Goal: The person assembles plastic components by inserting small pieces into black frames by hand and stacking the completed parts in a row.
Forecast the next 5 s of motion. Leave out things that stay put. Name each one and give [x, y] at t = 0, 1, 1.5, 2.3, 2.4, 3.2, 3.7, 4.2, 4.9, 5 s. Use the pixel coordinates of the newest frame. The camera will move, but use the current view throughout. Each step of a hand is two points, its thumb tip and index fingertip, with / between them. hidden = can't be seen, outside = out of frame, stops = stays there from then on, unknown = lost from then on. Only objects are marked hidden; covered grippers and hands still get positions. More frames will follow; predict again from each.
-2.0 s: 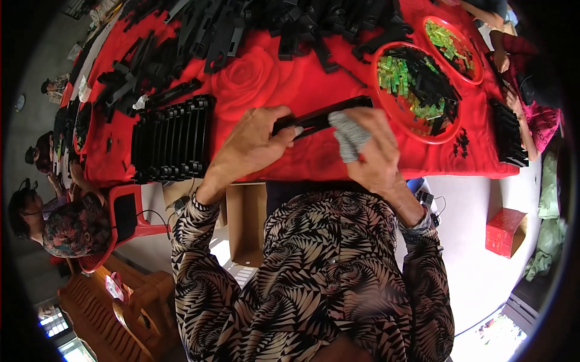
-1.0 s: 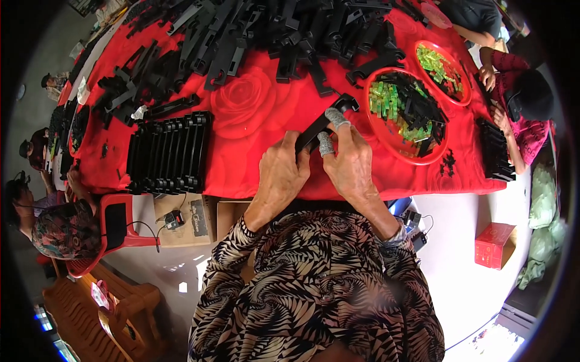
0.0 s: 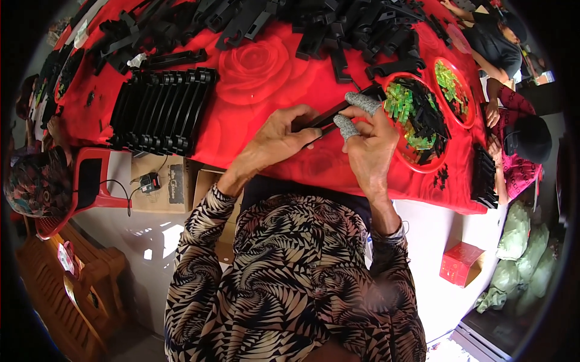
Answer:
long black plastic frame: [337, 112] [333, 119] [330, 119] [329, 122] [329, 122] [323, 116] [328, 112] [333, 118] [345, 122] [351, 108]
left hand: [318, 133]/[319, 125] [313, 144]/[324, 123] [312, 141]/[321, 126] [312, 140]/[321, 130] [312, 140]/[321, 131] [298, 139]/[301, 135] [303, 133]/[305, 132] [309, 141]/[314, 133] [321, 138]/[320, 131] [329, 130]/[329, 120]
right hand: [344, 124]/[350, 101] [360, 134]/[357, 97] [354, 132]/[353, 91] [354, 141]/[351, 119] [352, 140]/[349, 119] [316, 140]/[323, 102] [326, 134]/[336, 104] [322, 144]/[334, 120] [342, 135]/[349, 118] [356, 120]/[363, 103]

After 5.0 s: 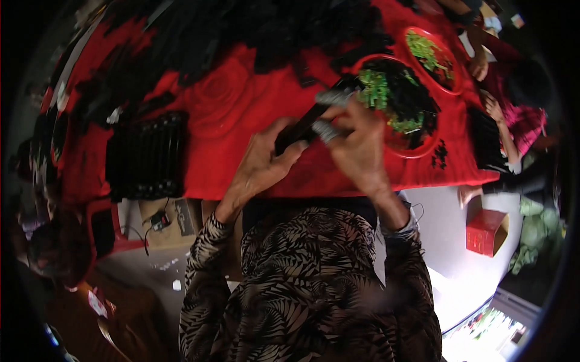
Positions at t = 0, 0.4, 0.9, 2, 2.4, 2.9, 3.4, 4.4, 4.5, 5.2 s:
long black plastic frame: [314, 116] [299, 123] [299, 122] [300, 125] [297, 127] [292, 127] [291, 127] [285, 127] [285, 128] [290, 124]
left hand: [297, 144]/[297, 133] [287, 146]/[298, 125] [287, 148]/[300, 126] [291, 147]/[299, 137] [289, 150]/[300, 130] [286, 151]/[298, 132] [285, 152]/[296, 137] [278, 154]/[290, 135] [277, 154]/[289, 136] [286, 148]/[296, 129]
right hand: [320, 127]/[322, 108] [325, 116]/[319, 92] [323, 116]/[312, 86] [323, 118]/[318, 85] [331, 124]/[318, 106] [321, 130]/[300, 95] [320, 130]/[299, 100] [317, 130]/[289, 96] [317, 130]/[289, 96] [314, 121]/[294, 88]

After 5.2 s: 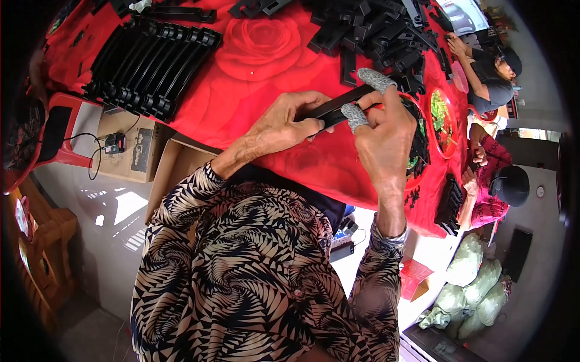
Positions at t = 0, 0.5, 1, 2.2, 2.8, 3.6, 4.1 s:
long black plastic frame: [337, 108] [353, 97] [324, 125] [333, 107] [325, 93] [288, 176] [278, 195]
left hand: [321, 126]/[336, 114] [336, 117]/[348, 106] [292, 134]/[293, 129] [310, 127]/[310, 120] [308, 119]/[305, 102] [275, 178]/[281, 168] [272, 200]/[276, 192]
right hand: [361, 117]/[364, 83] [376, 108]/[381, 79] [316, 144]/[329, 115] [322, 131]/[341, 112] [319, 116]/[332, 102] [306, 192]/[309, 180] [292, 210]/[290, 198]

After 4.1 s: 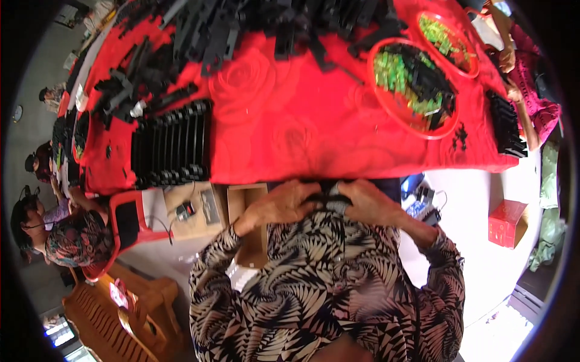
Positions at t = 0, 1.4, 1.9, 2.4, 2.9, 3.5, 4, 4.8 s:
long black plastic frame: [324, 198] [330, 203] [328, 202] [332, 204] [330, 204] [331, 204] [324, 158] [317, 155]
left hand: [319, 205]/[321, 197] [323, 212]/[319, 204] [321, 212]/[321, 201] [315, 214]/[320, 202] [319, 212]/[322, 205] [313, 216]/[321, 203] [296, 169]/[291, 141] [293, 166]/[290, 137]
right hand: [343, 206]/[338, 197] [347, 210]/[344, 197] [352, 205]/[347, 197] [350, 208]/[347, 199] [352, 208]/[347, 200] [348, 209]/[344, 197] [367, 168]/[357, 156] [341, 167]/[343, 151]

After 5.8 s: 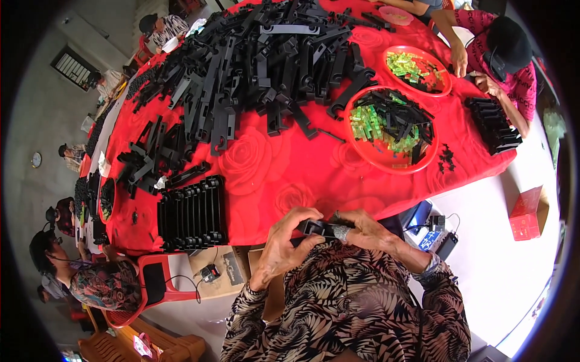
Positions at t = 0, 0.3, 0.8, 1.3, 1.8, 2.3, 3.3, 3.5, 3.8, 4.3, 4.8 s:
long black plastic frame: [330, 230] [319, 209] [314, 191] [326, 183] [323, 196] [323, 206] [314, 198] [301, 188] [305, 193] [319, 209] [321, 209]
left hand: [322, 239]/[317, 218] [311, 222]/[295, 202] [297, 215]/[278, 211] [327, 233]/[324, 232] [332, 229]/[332, 217] [332, 233]/[328, 218] [322, 226]/[329, 226] [289, 206]/[321, 219] [294, 207]/[325, 224] [310, 219]/[333, 245] [310, 220]/[332, 241]
right hand: [343, 234]/[334, 226] [328, 212]/[321, 187] [367, 152]/[371, 133] [333, 173]/[313, 177] [327, 197]/[314, 192] [322, 208]/[308, 205] [315, 199]/[302, 191] [321, 195]/[325, 162] [323, 211]/[315, 176] [331, 227]/[322, 190] [330, 227]/[319, 196]

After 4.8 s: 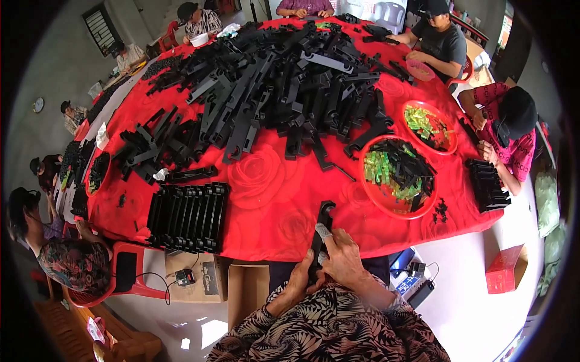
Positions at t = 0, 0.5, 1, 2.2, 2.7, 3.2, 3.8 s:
long black plastic frame: [320, 239] [321, 237] [318, 241] [329, 244] [227, 227] [143, 225] [147, 220]
left hand: [307, 248]/[323, 271] [306, 247]/[321, 271] [309, 250]/[320, 269] [326, 264]/[318, 248] [250, 247]/[245, 239] [166, 225]/[162, 224] [168, 222]/[164, 222]
right hand: [326, 257]/[323, 226] [325, 255]/[320, 223] [323, 255]/[321, 223] [337, 237]/[337, 222] [318, 234]/[319, 208] [336, 230]/[337, 216] [334, 231]/[333, 225]

